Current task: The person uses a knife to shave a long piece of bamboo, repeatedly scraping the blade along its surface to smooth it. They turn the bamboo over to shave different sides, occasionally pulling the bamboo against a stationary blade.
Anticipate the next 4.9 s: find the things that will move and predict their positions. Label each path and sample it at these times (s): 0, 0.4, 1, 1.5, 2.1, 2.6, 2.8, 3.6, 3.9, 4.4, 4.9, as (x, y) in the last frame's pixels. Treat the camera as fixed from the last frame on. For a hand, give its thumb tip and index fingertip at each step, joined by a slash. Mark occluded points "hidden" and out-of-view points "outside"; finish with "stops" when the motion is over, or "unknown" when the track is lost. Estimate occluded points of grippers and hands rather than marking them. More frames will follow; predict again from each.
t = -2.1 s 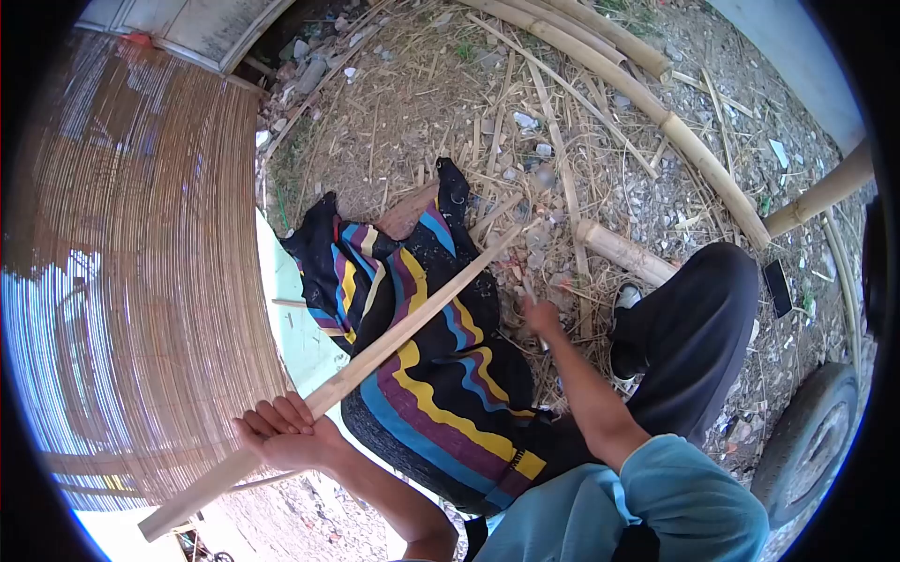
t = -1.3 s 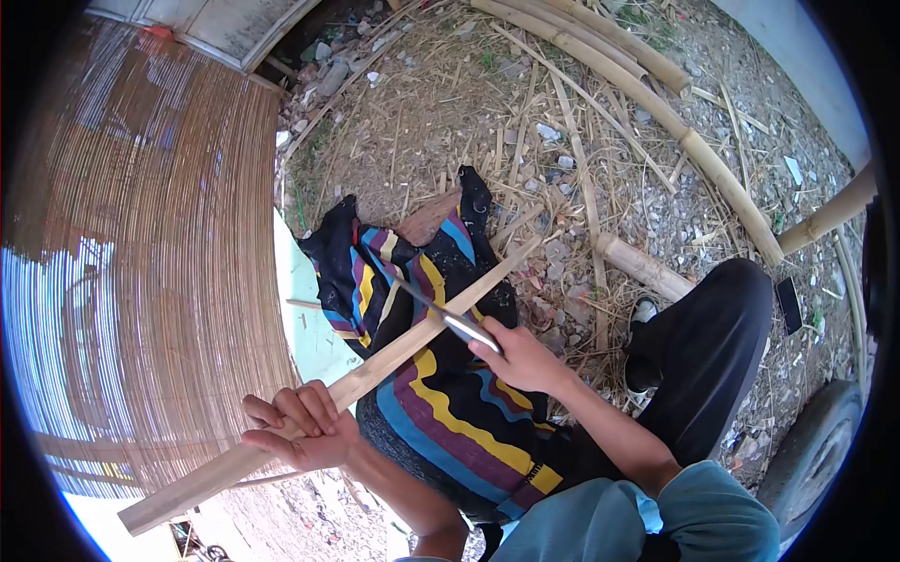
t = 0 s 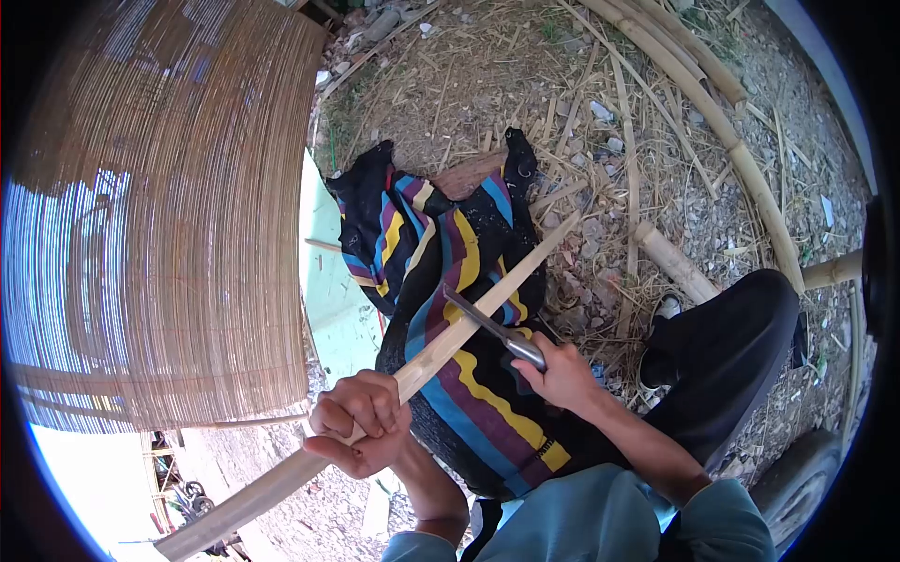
long flat bamboo strip: (411, 377) (417, 382) (418, 376) (438, 398) (425, 396) (417, 394) (413, 380) (405, 381) (402, 379) (406, 375) (402, 381)
knife with metal handle: (503, 334) (421, 346) (452, 347) (450, 373) (435, 368) (427, 372) (493, 330) (464, 342) (474, 317) (440, 351) (433, 352)
left hand: (298, 441)/(348, 434) (294, 445)/(353, 433) (292, 442)/(351, 432) (328, 477)/(380, 458) unknown
right hand: (514, 359)/(530, 342) (452, 375)/(473, 350) (478, 381)/(500, 359) (485, 408)/(511, 379) (473, 401)/(502, 375) (460, 406)/(492, 384) (515, 357)/(536, 345) (488, 371)/(516, 359) (497, 336)/(521, 325) (474, 375)/(501, 359) (467, 374)/(498, 359)

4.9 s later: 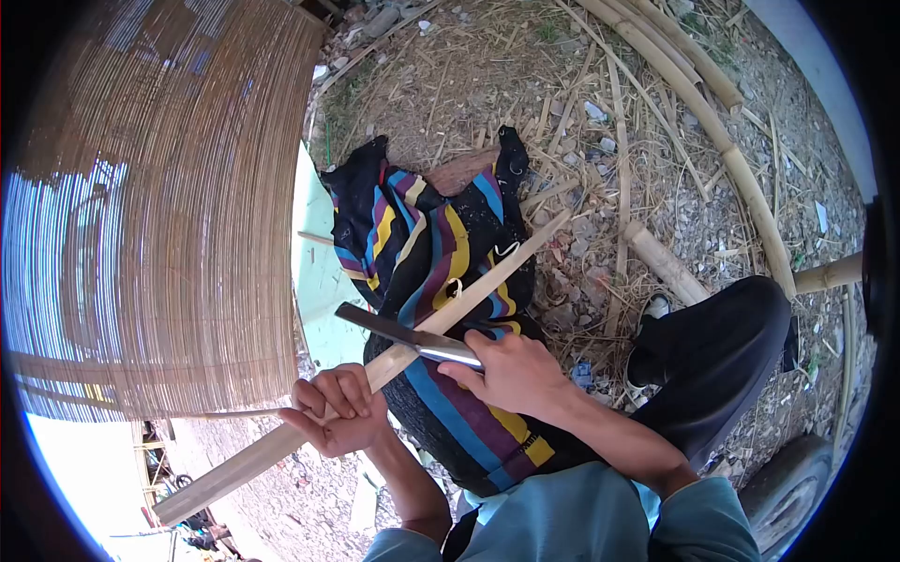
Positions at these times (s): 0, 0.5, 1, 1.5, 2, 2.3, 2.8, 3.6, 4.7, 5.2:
long flat bamboo strip: (384, 367) (396, 369) (387, 352) (387, 327) (355, 300) (340, 266) (340, 244) (334, 265) (351, 278) (455, 248)
knife with metal handle: (416, 340) (432, 336) (577, 261) (526, 288) (571, 249) (577, 246) (577, 246) (382, 288) (525, 267) (483, 311)
left hand: (271, 407)/(319, 412) (276, 419)/(329, 419) (269, 402)/(318, 404) (259, 361)/(303, 365) (371, 277)/(369, 268) (313, 255)/(317, 240) (198, 209)/(244, 205) (222, 257)/(285, 272) (169, 445)/(220, 438) (293, 358)/(344, 375)
right hand: (448, 362)/(481, 350) (461, 365)/(490, 346) (581, 275)/(587, 290) (539, 306)/(547, 310) (580, 275)/(579, 288) (585, 272)/(583, 288) (586, 273)/(584, 285) (410, 347)/(425, 325) (537, 318)/(543, 312) (507, 350)/(523, 336)

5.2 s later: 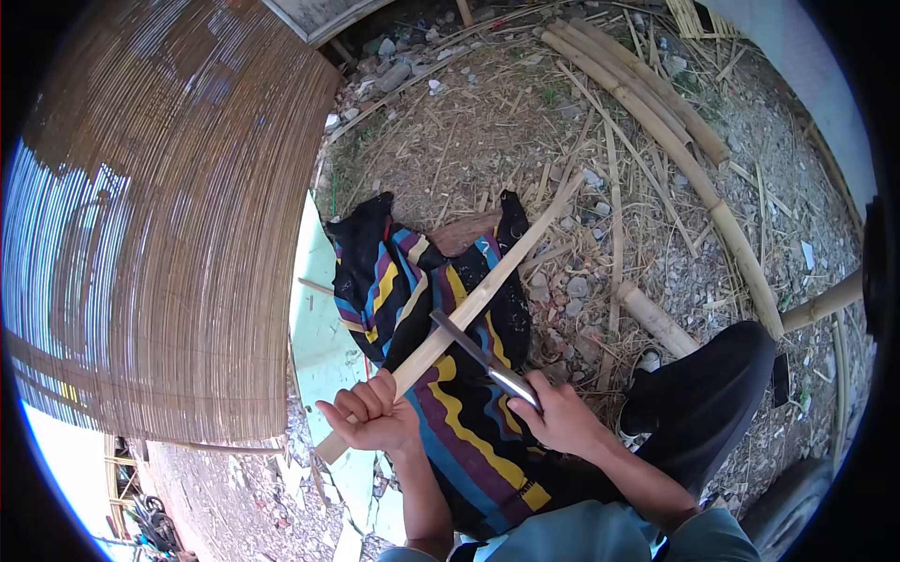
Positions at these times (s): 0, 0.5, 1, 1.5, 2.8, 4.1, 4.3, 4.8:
knife with metal handle: (491, 365) (446, 370) (447, 368) (436, 372) (466, 345) (471, 322) (530, 274) (538, 261)
left hand: (311, 399)/(360, 419) (322, 398)/(361, 418) (322, 397)/(364, 415) (319, 394)/(358, 409) (320, 389)/(360, 409) (320, 385)/(358, 404) stops
right hand: (512, 400)/(526, 388) (470, 399)/(491, 384) (473, 391)/(495, 373) (466, 391)/(490, 368) (495, 356)/(509, 345) (495, 338)/(513, 328) (531, 295)/(547, 293) (544, 275)/(558, 278)

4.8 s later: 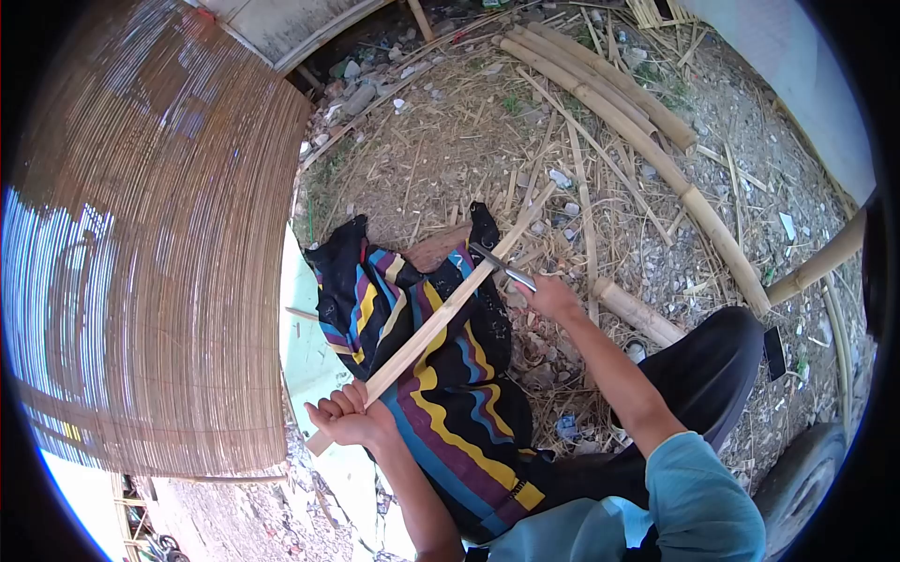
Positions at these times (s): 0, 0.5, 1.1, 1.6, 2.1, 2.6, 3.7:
long flat bamboo strip: (442, 318) (438, 309) (441, 320) (437, 314) (430, 308) (440, 307) (467, 273)
knife with metal handle: (506, 268) (476, 321) (466, 308) (442, 335) (460, 310) (504, 268) (521, 230)
left hand: (303, 403)/(336, 419) (299, 394)/(328, 409) (305, 402)/(338, 419) (306, 394)/(338, 410) (315, 379)/(343, 396) stops
right hand: (513, 281)/(528, 283) (495, 338)/(508, 321) (484, 326)/(499, 317) (463, 354)/(476, 341) (472, 330)/(488, 320) (514, 284)/(527, 283) (528, 241)/(541, 242)

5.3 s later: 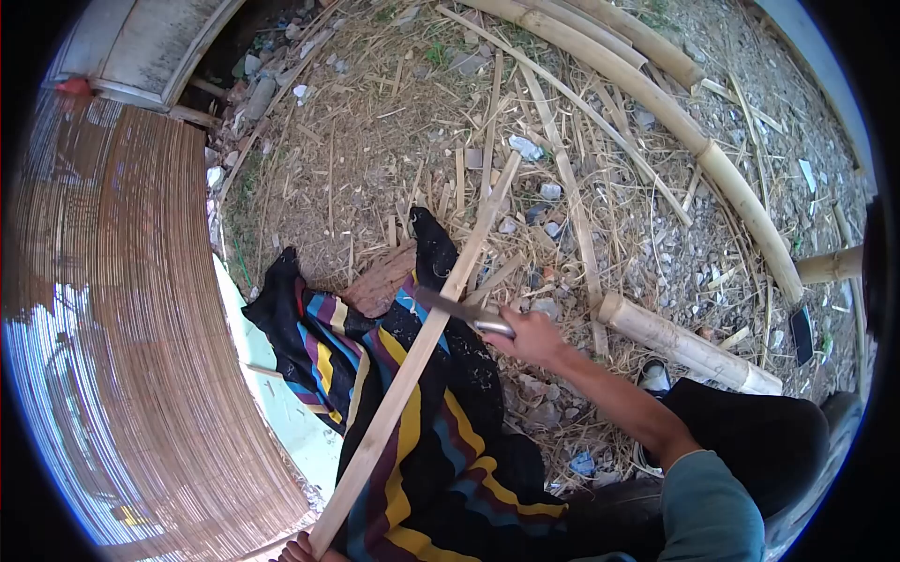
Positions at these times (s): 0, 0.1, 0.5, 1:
knife with metal handle: (472, 315) (453, 371) (460, 364) (489, 295)
left hand: (291, 547)/(304, 546) (281, 550)/(293, 551) (272, 556)/outside (282, 553)/(297, 548)
right hand: (483, 343)/(502, 320) (477, 366)/(493, 340) (485, 349)/(502, 321) (510, 280)/(523, 271)

